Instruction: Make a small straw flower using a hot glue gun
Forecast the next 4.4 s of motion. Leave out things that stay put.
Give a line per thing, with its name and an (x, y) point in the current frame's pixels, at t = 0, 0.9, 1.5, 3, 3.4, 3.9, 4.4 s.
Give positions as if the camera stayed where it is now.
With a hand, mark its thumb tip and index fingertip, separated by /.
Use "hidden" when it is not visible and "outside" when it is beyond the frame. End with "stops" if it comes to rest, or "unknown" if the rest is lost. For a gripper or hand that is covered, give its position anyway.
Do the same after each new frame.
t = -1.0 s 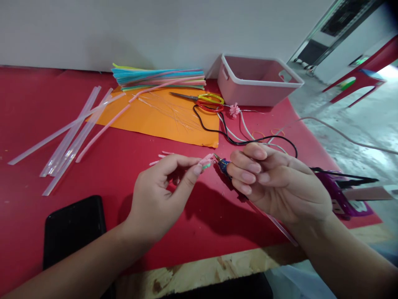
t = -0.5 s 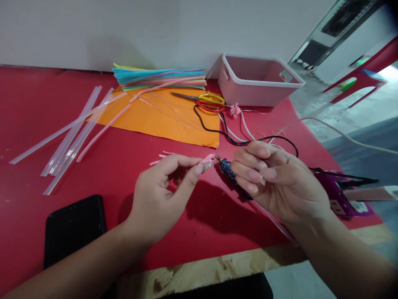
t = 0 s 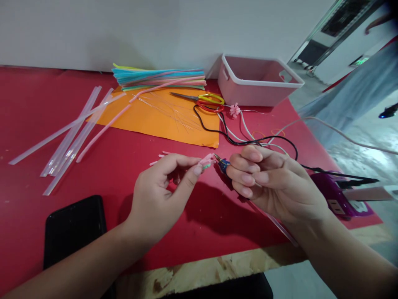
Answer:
pink and green flower on wire stem: (206, 162) (213, 166) (220, 182) (221, 181) (222, 186) (220, 178) (204, 158)
left hand: (201, 170)/(202, 165) (208, 172)/(206, 172) (214, 189)/(217, 184) (220, 189)/(225, 178) (213, 189)/(219, 187) (216, 186)/(220, 177) (208, 170)/(202, 156)
right hand: (249, 179)/(263, 164) (235, 172)/(225, 177) (229, 189)/(221, 180) (233, 182)/(229, 179) (233, 181)/(226, 184) (232, 173)/(221, 169) (269, 180)/(248, 166)

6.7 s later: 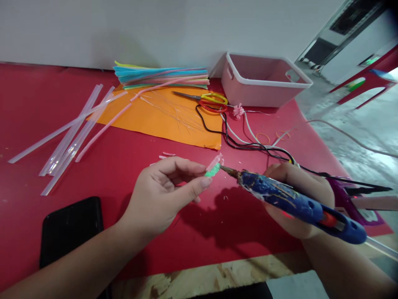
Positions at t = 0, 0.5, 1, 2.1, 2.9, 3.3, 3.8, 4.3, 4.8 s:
pink and green flower on wire stem: (214, 166) (208, 159) (162, 127) (193, 153) (196, 162) (204, 170) (207, 173) (206, 172) (206, 168)
blue hot glue gun: (295, 203) (274, 201) (238, 183) stops
short pink petal piece: (181, 161) (181, 161) (181, 161) (221, 146) (224, 149) (226, 166) hidden hidden hidden
left hand: (211, 180)/(201, 174) (204, 171)/(194, 165) (163, 136)/(154, 132) (199, 162)/(187, 150) (200, 168)/(189, 161) (206, 180)/(197, 167) (204, 185)/(201, 176) (199, 180)/(202, 177) (198, 170)/(194, 169)
right hand: (263, 196)/(269, 195) (255, 195)/(257, 190) (252, 170)/(228, 158) (227, 152)/(215, 152) (231, 158)/(221, 155) (226, 174)/(225, 160) (223, 175)/(220, 162) (220, 169)/(224, 158) (227, 167)/(229, 155)

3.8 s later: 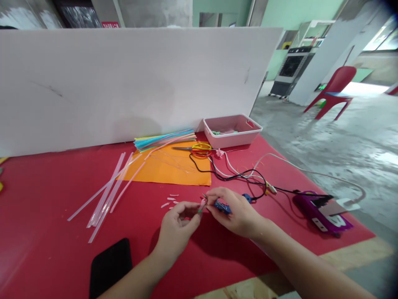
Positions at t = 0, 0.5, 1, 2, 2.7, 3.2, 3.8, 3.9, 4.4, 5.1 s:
pink and green flower on wire stem: (203, 205) (202, 205) (201, 202) (167, 179) (198, 198) (200, 200) (201, 201) (200, 202) (202, 204) (219, 235)
short pink petal piece: (176, 203) (176, 203) hidden hidden (201, 199) (201, 201) hidden hidden hidden hidden
left hand: (202, 215)/(200, 208) (199, 212)/(201, 209) (196, 204)/(194, 204) (168, 182)/(168, 179) (199, 202)/(195, 200) (200, 205)/(198, 202) (203, 207)/(200, 204) (203, 205)/(199, 206) (205, 206)/(200, 212) (218, 230)/(215, 230)
right hand: (213, 205)/(207, 197) (210, 201)/(209, 193) (214, 199)/(213, 191) (179, 194)/(179, 192) (213, 201)/(202, 203) (211, 202)/(206, 194) (209, 202)/(204, 190) (209, 204)/(203, 192) (208, 202)/(205, 203) (183, 192)/(181, 194)

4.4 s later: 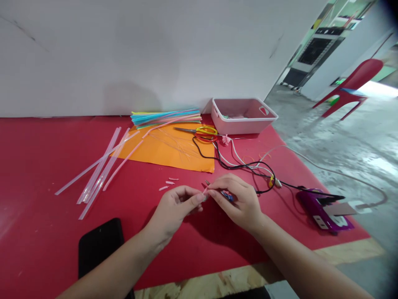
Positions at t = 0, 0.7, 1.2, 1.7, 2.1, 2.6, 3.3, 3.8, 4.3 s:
pink and green flower on wire stem: (205, 193) (220, 226) (201, 187) (196, 182) (199, 185) (198, 187) (199, 184) (201, 188) (205, 196)
short pink petal piece: (173, 179) (173, 179) (182, 152) (200, 184) (202, 184) hidden hidden hidden hidden
left hand: (208, 195)/(200, 200) (221, 221)/(215, 219) (202, 192)/(201, 188) (195, 184)/(195, 180) (199, 186)/(198, 183) (202, 190)/(199, 186) (199, 189)/(198, 186) (201, 194)/(199, 188) (207, 201)/(205, 197)
right hand: (211, 191)/(209, 192) (183, 177)/(180, 179) (189, 158)/(187, 159) (209, 184)/(200, 186) (205, 186)/(204, 184) (206, 186)/(205, 186) (204, 188)/(206, 182) (207, 190)/(205, 187) (210, 199)/(202, 188)

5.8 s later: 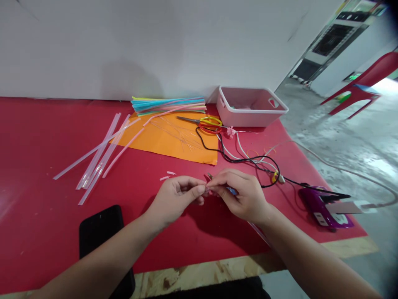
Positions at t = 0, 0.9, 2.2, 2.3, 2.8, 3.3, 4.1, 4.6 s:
pink and green flower on wire stem: (207, 190) (206, 188) (205, 189) (206, 190) (209, 193) (212, 181) (228, 172) (224, 171)
left hand: (210, 188)/(207, 187) (211, 190)/(208, 195) (209, 196)/(206, 191) (209, 197)/(205, 191) (210, 199)/(206, 196) (191, 173)/(193, 172) (174, 181)/(175, 169) (183, 178)/(179, 176)
right hand: (216, 185)/(208, 189) (211, 184)/(205, 180) (210, 188)/(205, 181) (210, 189)/(205, 183) (209, 195)/(206, 190) (219, 174)/(218, 177) (228, 161)/(224, 163) (226, 160)/(220, 162)

